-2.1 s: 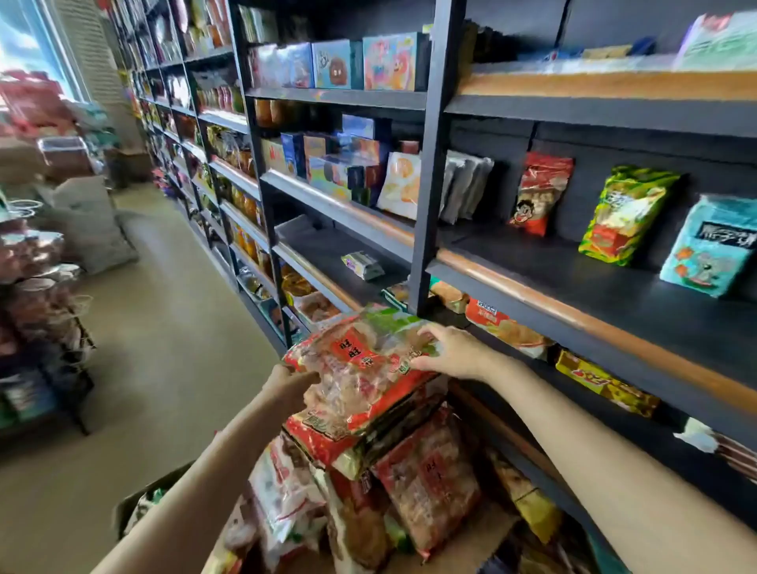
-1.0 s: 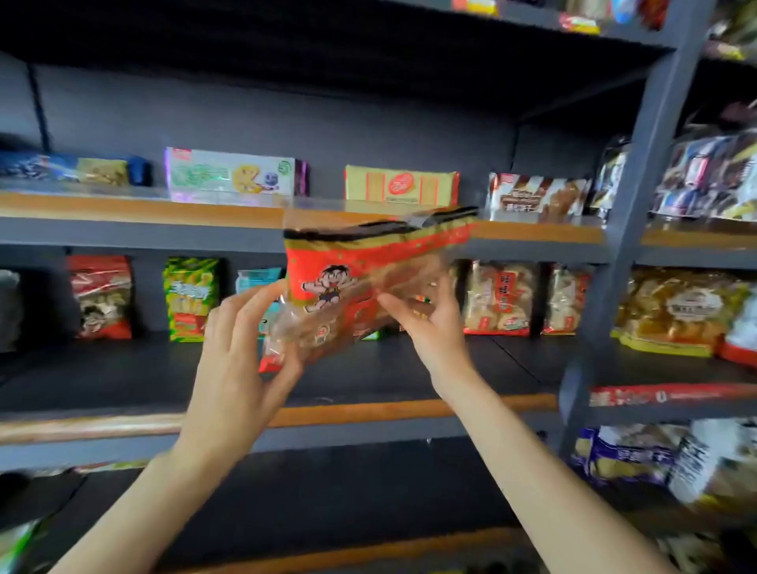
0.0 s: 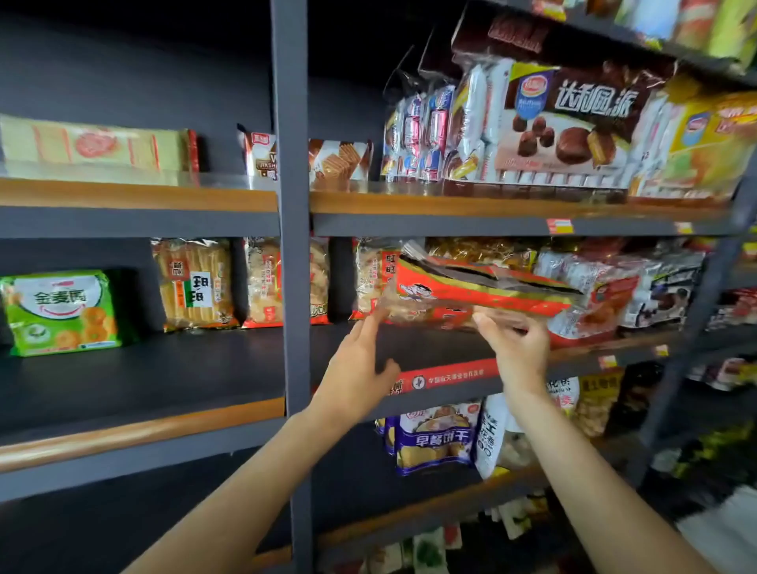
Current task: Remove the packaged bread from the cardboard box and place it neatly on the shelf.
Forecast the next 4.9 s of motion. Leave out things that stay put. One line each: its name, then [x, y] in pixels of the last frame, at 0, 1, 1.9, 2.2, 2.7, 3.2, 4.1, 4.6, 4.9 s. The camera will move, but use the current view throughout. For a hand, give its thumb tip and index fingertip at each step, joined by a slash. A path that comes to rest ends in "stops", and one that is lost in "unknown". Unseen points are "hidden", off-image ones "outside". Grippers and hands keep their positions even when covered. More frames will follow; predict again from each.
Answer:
red-trimmed bag of round rice crackers: [473, 293] [396, 288] hidden hidden hidden hidden [387, 258] stops
red-trimmed bag of round rice crackers: hidden hidden hidden hidden hidden hidden [292, 450] [439, 359] [437, 334]
left hand: [392, 357]/[390, 303] [387, 325]/[383, 303] unknown
right hand: [473, 315]/[488, 315] [410, 313]/[400, 301] outside unknown

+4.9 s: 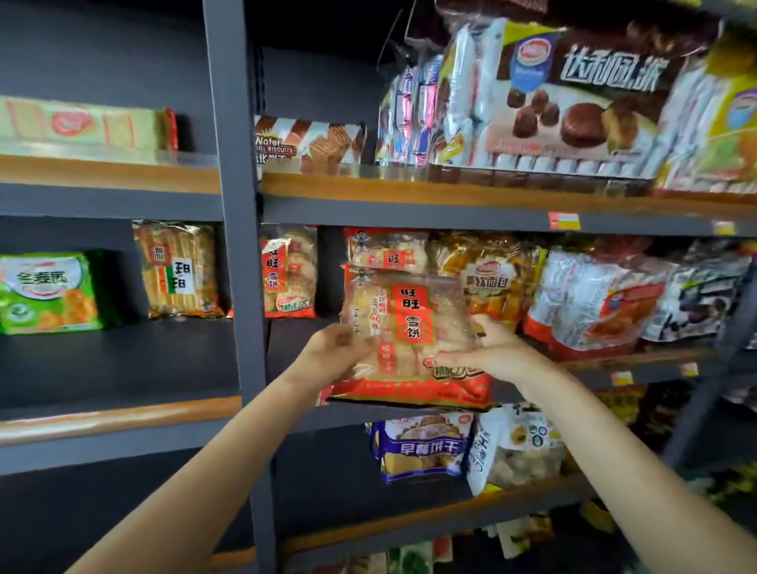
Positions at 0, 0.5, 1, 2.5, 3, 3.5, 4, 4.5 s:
red-trimmed bag of round rice crackers: [408, 337] [309, 275] [279, 276] hidden hidden [237, 283] stops
orange and green bag of rice cracker sticks: hidden hidden hidden outside hidden outside [67, 303] [175, 289]
left hand: [382, 335]/[367, 338] [309, 307]/[290, 297] [302, 325]/[292, 307] unknown
right hand: [425, 359]/[456, 318] [326, 289]/[349, 256] [334, 302]/[309, 281] unknown

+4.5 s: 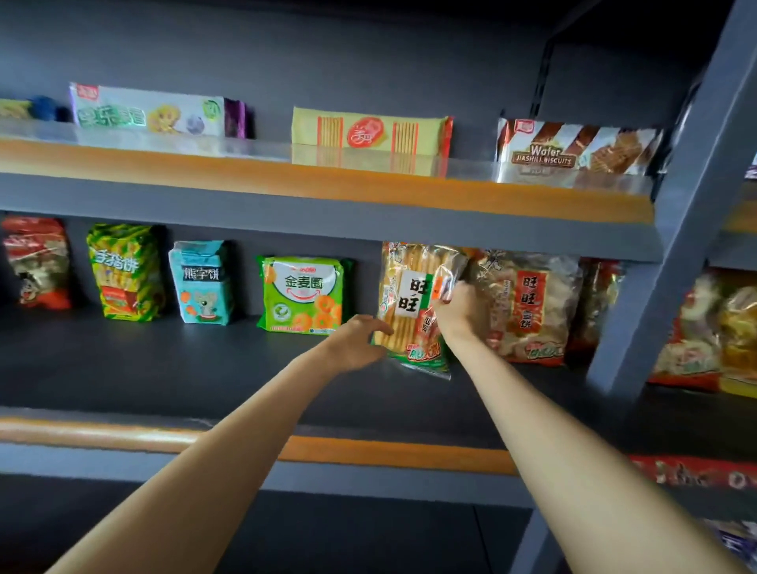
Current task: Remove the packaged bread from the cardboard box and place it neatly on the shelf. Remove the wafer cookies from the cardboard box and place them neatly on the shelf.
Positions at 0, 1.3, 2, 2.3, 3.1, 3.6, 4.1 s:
green wafer pack: hidden outside outside outside outside [404, 13] outside
left hand: [383, 349]/[390, 328] outside outside outside outside [253, 16]/outside unknown
right hand: [439, 299]/[446, 301] outside outside outside outside [498, 13]/outside outside

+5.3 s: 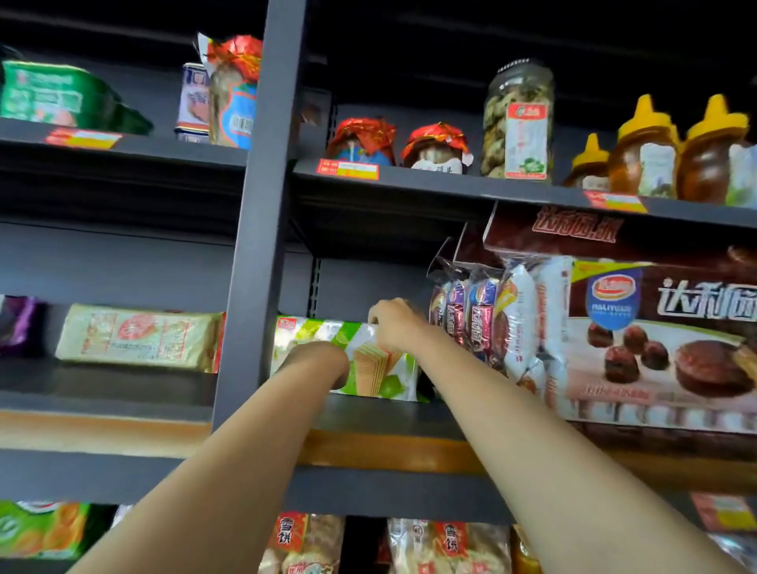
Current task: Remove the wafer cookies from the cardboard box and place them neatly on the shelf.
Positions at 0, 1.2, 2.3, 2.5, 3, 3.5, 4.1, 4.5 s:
green wafer pack: [349, 357] hidden hidden hidden [377, 354] stops
red wafer pack: hidden hidden outside outside outside outside [459, 304] [390, 336]

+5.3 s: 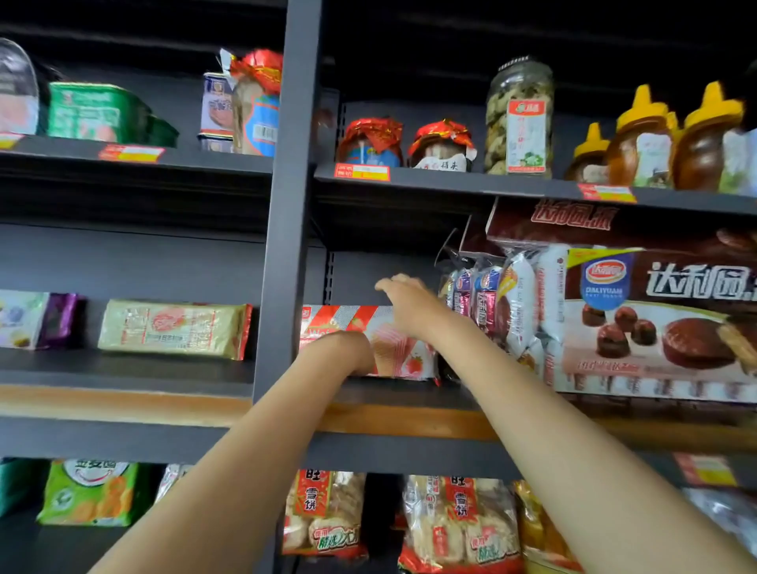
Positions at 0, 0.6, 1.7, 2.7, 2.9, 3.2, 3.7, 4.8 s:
red wafer pack: [369, 342] [252, 339] stops
pale yellow soda cracker pack: outside outside outside outside outside [22, 306] [117, 328] hidden
left hand: [353, 356]/[356, 350] outside unknown
right hand: [405, 309]/[379, 290] outside unknown

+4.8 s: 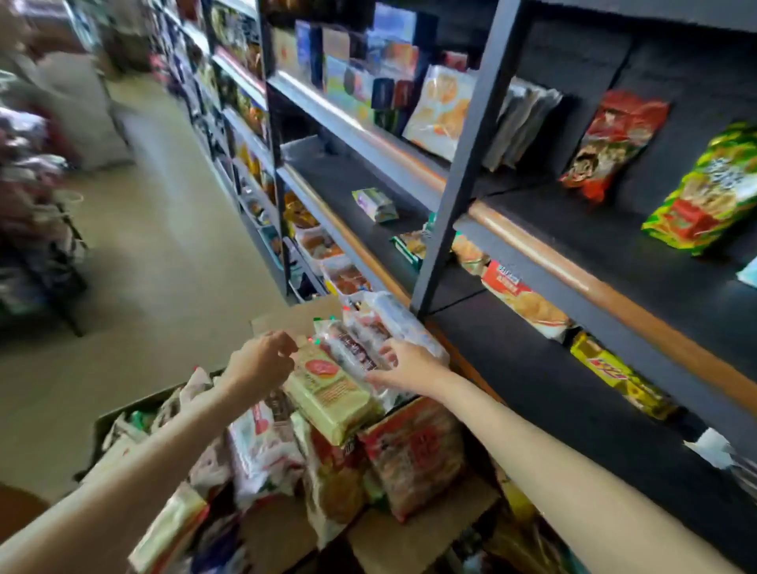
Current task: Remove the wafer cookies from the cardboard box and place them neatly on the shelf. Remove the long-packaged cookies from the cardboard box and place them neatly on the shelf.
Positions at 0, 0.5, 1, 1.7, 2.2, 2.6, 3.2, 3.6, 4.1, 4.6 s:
pale yellow soda cracker pack: [328, 391] [302, 358] [614, 96] hidden hidden hidden hidden hidden hidden hidden
long white and brown biscuit pack: [402, 325] [402, 325] [402, 325] [402, 325] [402, 325] [402, 325] [402, 325] [402, 325] [391, 315] [512, 323]
left hand: [285, 360]/[295, 348] [249, 352]/[243, 348] [516, 165]/outside unknown
right hand: [359, 376]/[378, 350] [307, 393]/[329, 325] [716, 208]/[686, 34] unknown

